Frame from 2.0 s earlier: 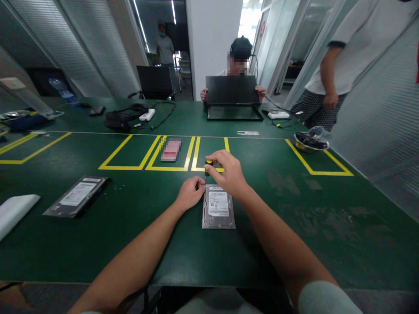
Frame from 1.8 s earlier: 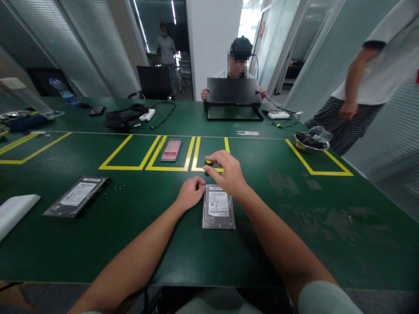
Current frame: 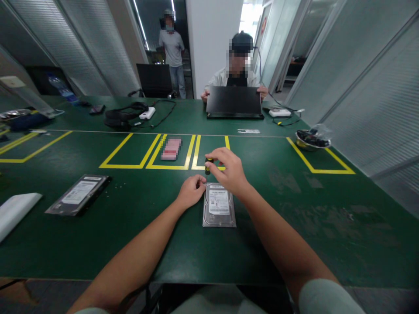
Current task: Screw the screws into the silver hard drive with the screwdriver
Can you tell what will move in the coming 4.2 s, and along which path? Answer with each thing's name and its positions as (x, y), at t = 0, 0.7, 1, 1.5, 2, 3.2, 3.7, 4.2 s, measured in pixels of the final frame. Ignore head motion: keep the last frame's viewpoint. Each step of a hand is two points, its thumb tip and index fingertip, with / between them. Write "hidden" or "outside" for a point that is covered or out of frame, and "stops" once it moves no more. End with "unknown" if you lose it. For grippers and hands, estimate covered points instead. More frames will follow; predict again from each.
black and yellow screwdriver: (208, 167) (209, 167) (209, 167) (213, 164) (246, 160) (261, 188) stops
left hand: (204, 185)/(205, 184) (204, 185)/(205, 184) (204, 185)/(205, 184) (204, 185)/(205, 184) (210, 186)/(208, 184) (220, 193)/(216, 179) (228, 197)/(220, 185) (223, 194)/(215, 184)
right hand: (209, 163)/(205, 159) (208, 164)/(207, 155) (208, 165)/(207, 156) (212, 161)/(212, 153) (242, 162)/(240, 157) (259, 193)/(260, 186) (259, 194)/(260, 184) (301, 196)/(303, 191)

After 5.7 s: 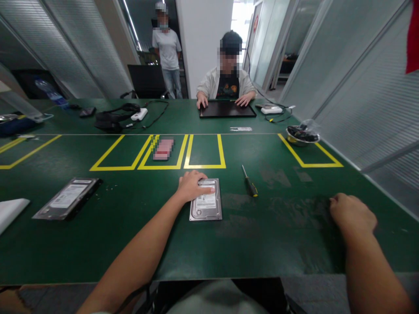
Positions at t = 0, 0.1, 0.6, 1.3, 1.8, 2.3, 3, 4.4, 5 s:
small screw: hidden hidden hidden hidden (258, 179) (218, 184) (219, 187) (217, 181) (217, 181)
left hand: (214, 190)/(207, 181) (214, 190)/(207, 181) (213, 191)/(207, 181) (213, 191)/(207, 181) (213, 192)/(206, 182) (214, 192)/(208, 178) (218, 189)/(219, 188) (217, 178)/(216, 180) (216, 180)/(217, 181)
right hand: (333, 195)/(333, 203) (334, 194)/(334, 202) (332, 196)/(334, 202) (337, 194)/(338, 200) (260, 176)/(260, 182) (216, 182)/(219, 188) (219, 184)/(221, 191) (214, 201)/(213, 202) (214, 201)/(214, 201)

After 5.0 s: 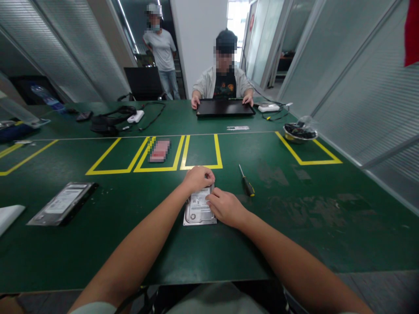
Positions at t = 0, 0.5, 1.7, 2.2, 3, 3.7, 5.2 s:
black and yellow screwdriver: (247, 183) (247, 183) (243, 181) (246, 161) (237, 152) (220, 159) (214, 164)
right hand: (210, 203)/(209, 203) (209, 203)/(209, 203) (243, 187)/(245, 181) (248, 161)/(250, 155) (237, 147)/(243, 133) (220, 157)/(222, 146) (212, 161)/(215, 157)

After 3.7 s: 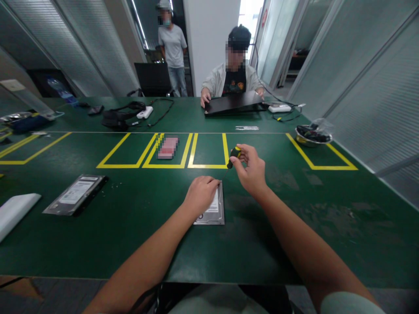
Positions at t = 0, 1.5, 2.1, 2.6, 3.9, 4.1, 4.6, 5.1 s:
black and yellow screwdriver: (232, 160) (227, 165) stops
right hand: (233, 158)/(236, 147) (225, 161)/(228, 158) (224, 160)/(223, 156) (229, 156)/(221, 152) (225, 157)/(221, 157) (226, 158)/(219, 157) (230, 157)/(220, 155) (228, 157)/(222, 156)

